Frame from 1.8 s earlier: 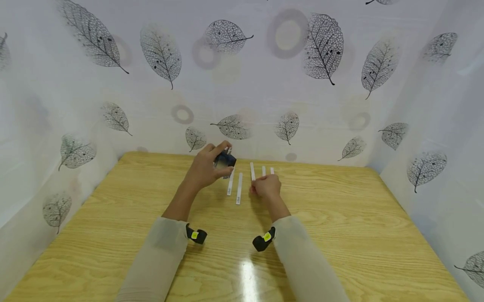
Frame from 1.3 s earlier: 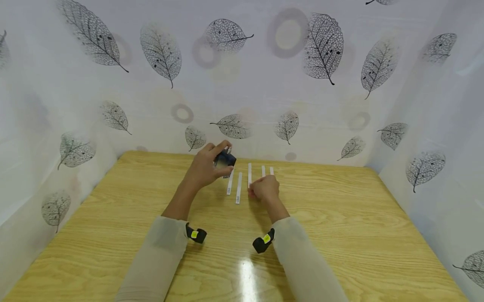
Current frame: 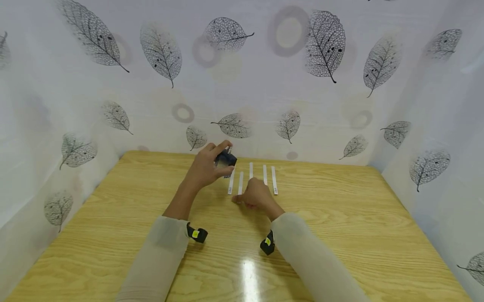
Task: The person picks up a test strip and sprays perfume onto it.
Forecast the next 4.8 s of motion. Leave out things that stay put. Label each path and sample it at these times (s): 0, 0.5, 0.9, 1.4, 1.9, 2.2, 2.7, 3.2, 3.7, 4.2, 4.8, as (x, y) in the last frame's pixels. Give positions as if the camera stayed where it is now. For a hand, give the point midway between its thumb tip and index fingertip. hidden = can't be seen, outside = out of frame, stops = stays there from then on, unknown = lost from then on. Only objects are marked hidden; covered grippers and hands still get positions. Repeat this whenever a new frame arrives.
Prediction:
white paper test strip: (240, 185) (241, 185) (237, 186) (235, 189) (236, 189) (233, 190) (231, 189) (235, 189) (238, 187) (248, 179) (249, 165)
right hand: (238, 203) (239, 202) (239, 204) (240, 201) (239, 203) (239, 202) (239, 201) (241, 199) (242, 196) (250, 186) (251, 179)

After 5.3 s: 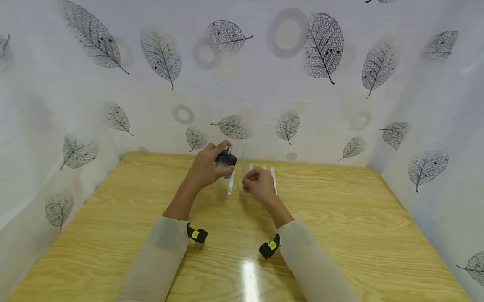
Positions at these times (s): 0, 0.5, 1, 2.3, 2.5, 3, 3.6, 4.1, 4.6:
white paper test strip: (244, 165) (240, 167) (238, 170) (238, 171) (238, 171) (238, 171) (239, 170) (242, 169) (242, 178)

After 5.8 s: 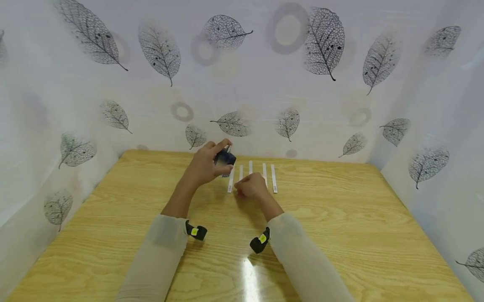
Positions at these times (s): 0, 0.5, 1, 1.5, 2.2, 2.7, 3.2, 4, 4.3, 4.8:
right hand: (235, 187) (229, 188) (227, 191) (229, 191) (226, 192) (228, 193) stops

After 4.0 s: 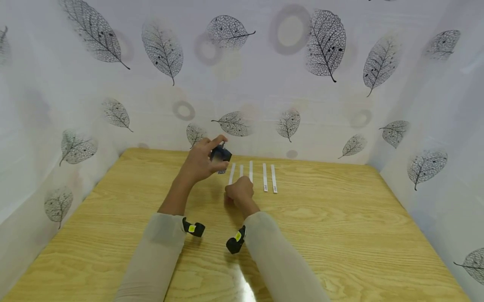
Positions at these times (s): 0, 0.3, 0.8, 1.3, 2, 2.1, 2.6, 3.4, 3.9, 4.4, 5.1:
white paper test strip: (231, 176) (233, 176) (232, 176) (226, 178) (224, 180) stops

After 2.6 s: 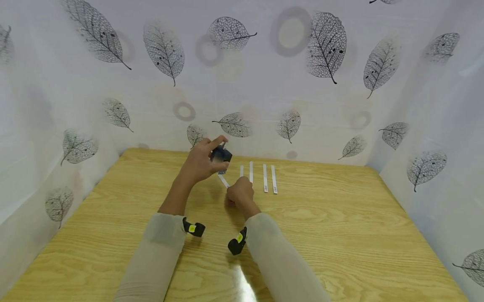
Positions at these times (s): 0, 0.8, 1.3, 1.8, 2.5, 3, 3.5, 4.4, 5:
white paper test strip: (224, 180) (222, 181) (222, 182) (223, 182) (223, 182) (224, 181) (229, 173) (236, 157) (234, 159)
right hand: (231, 197) (232, 196) (232, 191) (232, 189) (231, 189) (232, 190) (235, 182) (239, 171) (237, 175)

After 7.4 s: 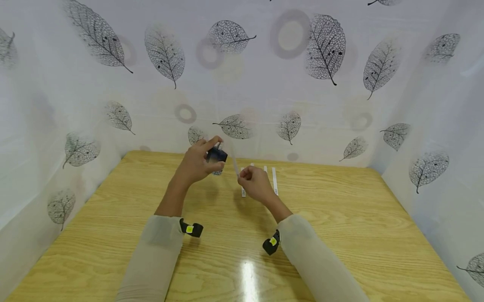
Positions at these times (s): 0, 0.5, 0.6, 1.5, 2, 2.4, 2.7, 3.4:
dark blue perfume bottle: (217, 157) (218, 158) (218, 158) (218, 161) (218, 163) (220, 165) (222, 168) (220, 173)
white paper test strip: (235, 162) (232, 165) (232, 166) (236, 177) stops
left hand: (225, 153) (225, 153) (225, 154) (225, 157) (225, 160) (226, 163) (227, 165) (222, 170)
right hand: (238, 179) (234, 180) (234, 180) (236, 188) (236, 189) (237, 186) (239, 183) (250, 184)

